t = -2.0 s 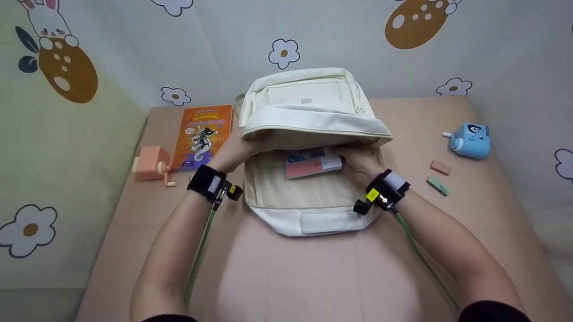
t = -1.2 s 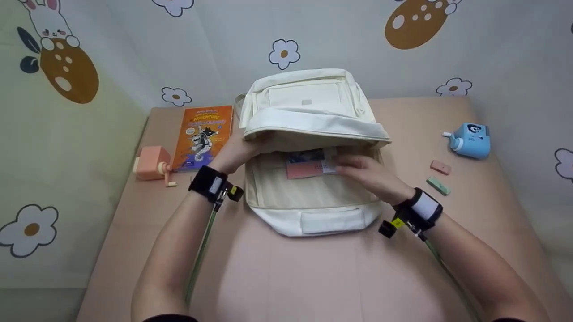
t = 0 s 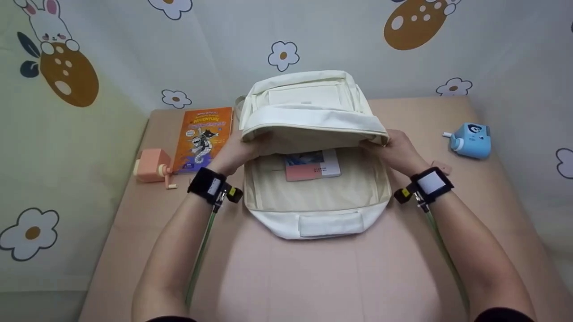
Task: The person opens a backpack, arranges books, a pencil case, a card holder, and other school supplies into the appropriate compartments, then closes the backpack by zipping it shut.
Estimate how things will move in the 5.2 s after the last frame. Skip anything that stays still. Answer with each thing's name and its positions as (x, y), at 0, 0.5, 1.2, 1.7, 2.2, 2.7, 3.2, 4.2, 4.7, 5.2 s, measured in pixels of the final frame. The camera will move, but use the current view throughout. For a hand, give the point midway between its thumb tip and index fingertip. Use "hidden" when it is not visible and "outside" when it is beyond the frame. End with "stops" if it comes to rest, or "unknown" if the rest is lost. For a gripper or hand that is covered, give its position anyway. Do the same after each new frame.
left hand: (268, 128) (267, 126) (256, 145) (210, 136) (210, 141) (213, 144) (212, 150) (197, 158) (188, 155) (178, 143)

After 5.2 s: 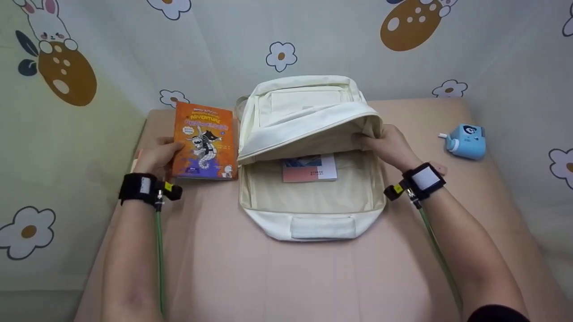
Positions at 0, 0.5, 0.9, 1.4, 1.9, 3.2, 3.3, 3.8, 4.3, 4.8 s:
orange cartoon book: (205, 141) (192, 112) (250, 126) (322, 212) (308, 205) (303, 182) (303, 182) (303, 178) (306, 166) (306, 164)
left hand: (176, 143) (164, 118) (214, 125) (288, 193) (284, 197) (278, 179) (276, 186) (270, 193) (274, 173) (277, 168)

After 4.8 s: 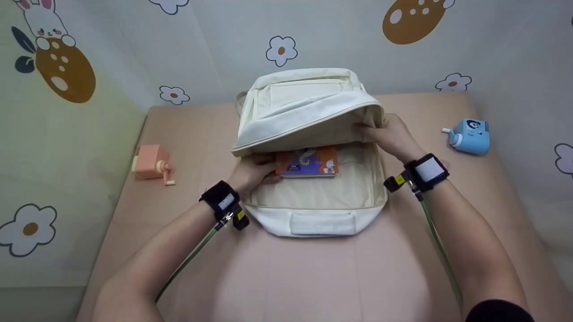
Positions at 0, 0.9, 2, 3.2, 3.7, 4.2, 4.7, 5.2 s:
left hand: (277, 164) (243, 174) (257, 165) (261, 185) (255, 192) (271, 201) (328, 196) (353, 200)
right hand: (354, 132) (353, 132) (365, 147) (365, 182) (363, 184) (360, 193) (357, 195) (364, 185)

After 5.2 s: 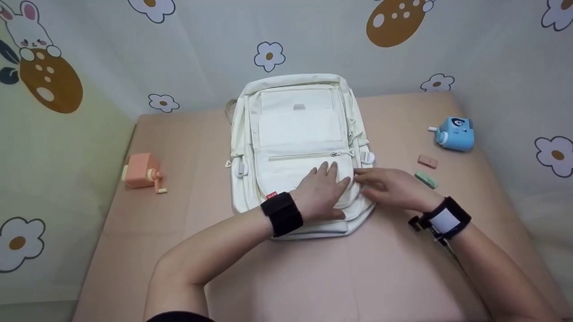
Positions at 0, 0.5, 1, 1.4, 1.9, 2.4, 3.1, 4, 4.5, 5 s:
left hand: (345, 200) (338, 208) (333, 210) (333, 210) (332, 210) (331, 209) (340, 205) (353, 201) stops
right hand: (355, 185) (369, 155) (364, 152) (363, 152) (359, 149) (365, 151) (371, 163) (375, 168) (378, 174) (382, 183)

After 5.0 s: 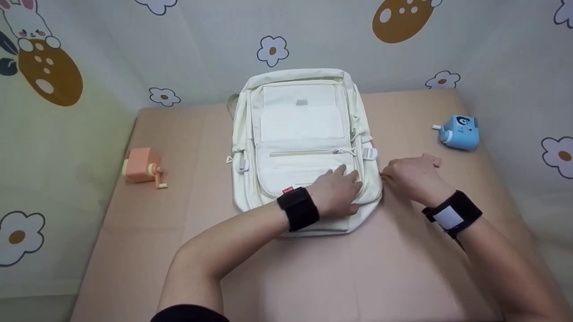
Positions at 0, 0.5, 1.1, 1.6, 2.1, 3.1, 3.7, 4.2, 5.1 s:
left hand: (355, 198) (355, 198) (355, 197) (340, 205) (320, 204) (317, 207) (303, 202) (302, 201) (301, 207)
right hand: (384, 181) (386, 190) (381, 203) (384, 204) (383, 207) (369, 214) (372, 214) (362, 215) (347, 215)

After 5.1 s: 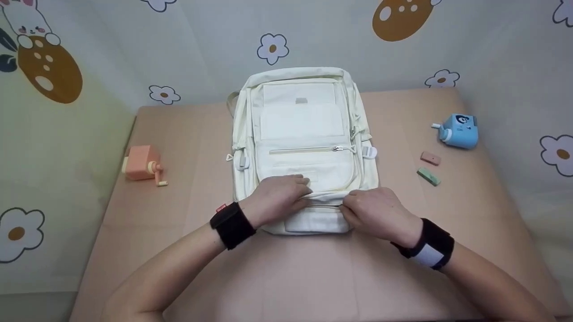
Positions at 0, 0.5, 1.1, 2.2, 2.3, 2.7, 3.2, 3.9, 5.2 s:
left hand: (301, 204) (281, 205) (281, 200) (281, 201) (282, 201) (282, 202) (302, 200) (318, 215) (284, 218)
right hand: (347, 213) (349, 209) (333, 212) (345, 194) (352, 196) (346, 201) (343, 198) stops

